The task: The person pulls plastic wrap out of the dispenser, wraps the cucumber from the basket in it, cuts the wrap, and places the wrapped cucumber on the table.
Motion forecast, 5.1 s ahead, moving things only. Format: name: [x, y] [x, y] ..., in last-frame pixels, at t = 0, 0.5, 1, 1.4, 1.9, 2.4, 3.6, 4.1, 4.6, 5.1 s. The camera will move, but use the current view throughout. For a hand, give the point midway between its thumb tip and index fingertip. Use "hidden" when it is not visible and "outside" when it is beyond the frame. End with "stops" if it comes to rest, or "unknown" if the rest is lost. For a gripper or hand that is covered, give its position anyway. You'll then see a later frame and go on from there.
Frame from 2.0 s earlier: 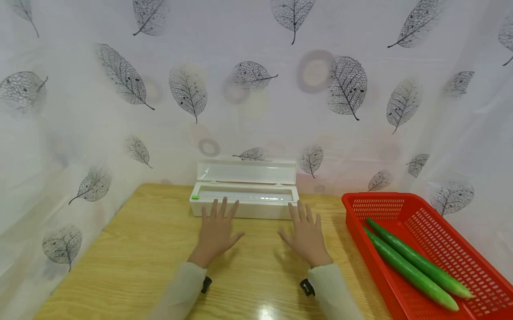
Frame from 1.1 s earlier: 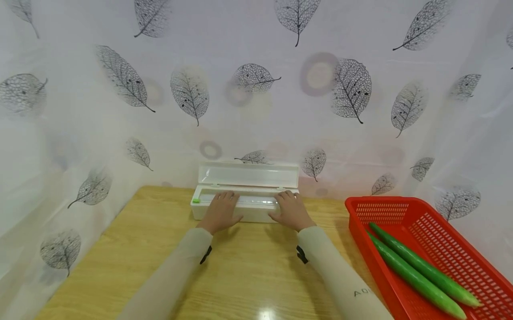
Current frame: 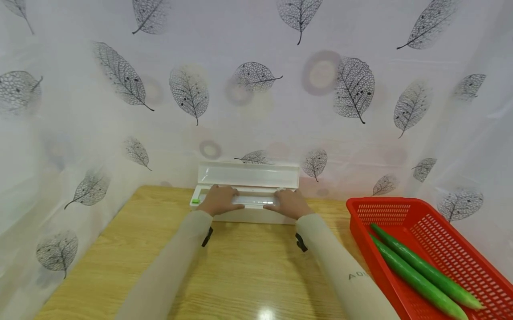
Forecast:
left hand: [241, 201] [229, 197] [216, 196] [212, 194] [211, 193] [210, 191] [206, 187] [205, 189] [203, 195] [201, 202]
right hand: [269, 205] [279, 199] [287, 198] [288, 195] [289, 194] [291, 192] [294, 185] [297, 187] [299, 192] [299, 197]

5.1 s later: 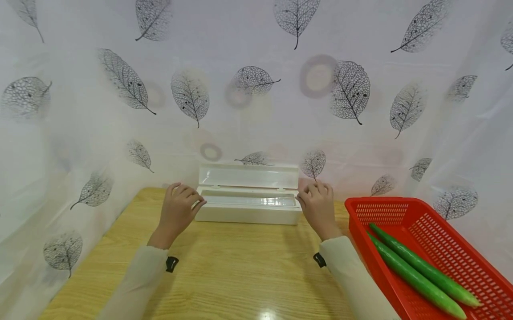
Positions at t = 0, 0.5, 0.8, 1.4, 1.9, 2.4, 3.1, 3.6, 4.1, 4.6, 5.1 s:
clear plastic wrap: [250, 201] [250, 203] [250, 204] [249, 206] [249, 207] [250, 208] [250, 211] [250, 214] [250, 214] [251, 201] [250, 197]
left hand: [202, 202] [201, 205] [200, 207] [199, 211] [199, 212] [197, 216] [197, 223] [197, 227] [198, 227] [197, 196] [196, 190]
right hand: [298, 197] [299, 201] [299, 204] [300, 209] [301, 213] [301, 215] [303, 220] [302, 223] [304, 225] [304, 197] [304, 189]

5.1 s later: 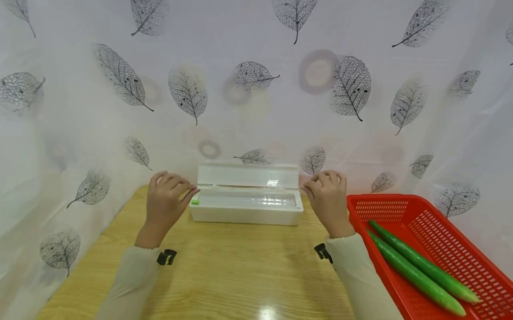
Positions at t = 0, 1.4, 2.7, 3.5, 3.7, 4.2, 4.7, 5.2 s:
clear plastic wrap: [249, 195] [247, 229] stops
left hand: [195, 188] [197, 261] [195, 258] [200, 256] [200, 255] [201, 253] [197, 206] [199, 204]
right hand: [304, 187] [297, 259] [295, 259] [286, 257] [288, 254] [289, 251] [293, 216] [326, 195]

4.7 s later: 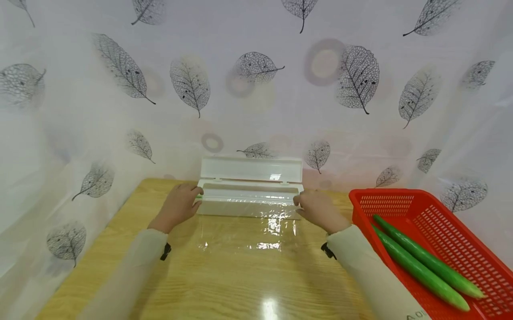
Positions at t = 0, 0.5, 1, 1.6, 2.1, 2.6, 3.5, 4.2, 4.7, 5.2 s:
green cucumber: [427, 260] [427, 260] [427, 260] [422, 254] [422, 255] [422, 252] [399, 196] [314, 189] [272, 210] [257, 220]
left hand: [201, 200] [202, 198] [200, 199] [200, 200] [200, 199] [200, 200] [199, 200] [199, 197] [220, 204] [240, 225]
right hand: [297, 211] [330, 190] [379, 209] [402, 237] [400, 240] [401, 236] [376, 189] [302, 189] [265, 213] [250, 224]

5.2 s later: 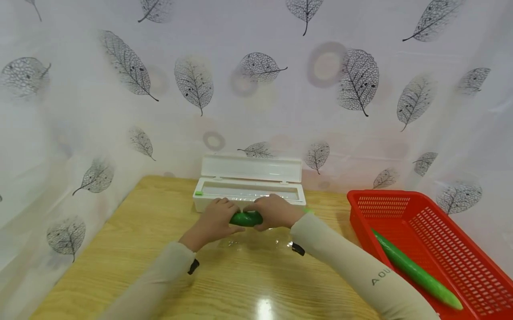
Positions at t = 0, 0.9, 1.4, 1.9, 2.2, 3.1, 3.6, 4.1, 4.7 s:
clear plastic wrap: [248, 231] [248, 231] [248, 231] [248, 231] [248, 231] [250, 221] stops
green cucumber: [258, 218] [254, 215] [252, 230] stops
left hand: [240, 223] [224, 219] [226, 228] [228, 234] [233, 235] [248, 236] [248, 235] [247, 233] [249, 237]
right hand: [250, 222] [275, 215] [273, 232] [276, 238] [276, 238] [297, 249] [295, 246] [296, 239] [293, 231]

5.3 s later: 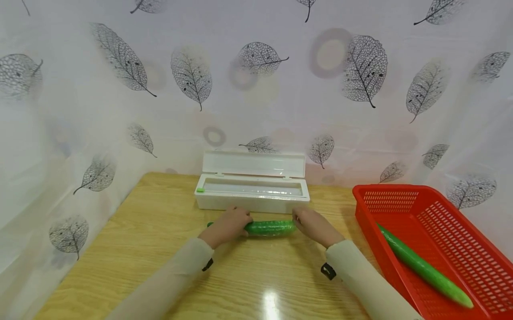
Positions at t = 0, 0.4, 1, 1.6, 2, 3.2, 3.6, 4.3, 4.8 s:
right hand: [295, 222] [295, 221] [270, 231] [268, 230] [268, 228] stops

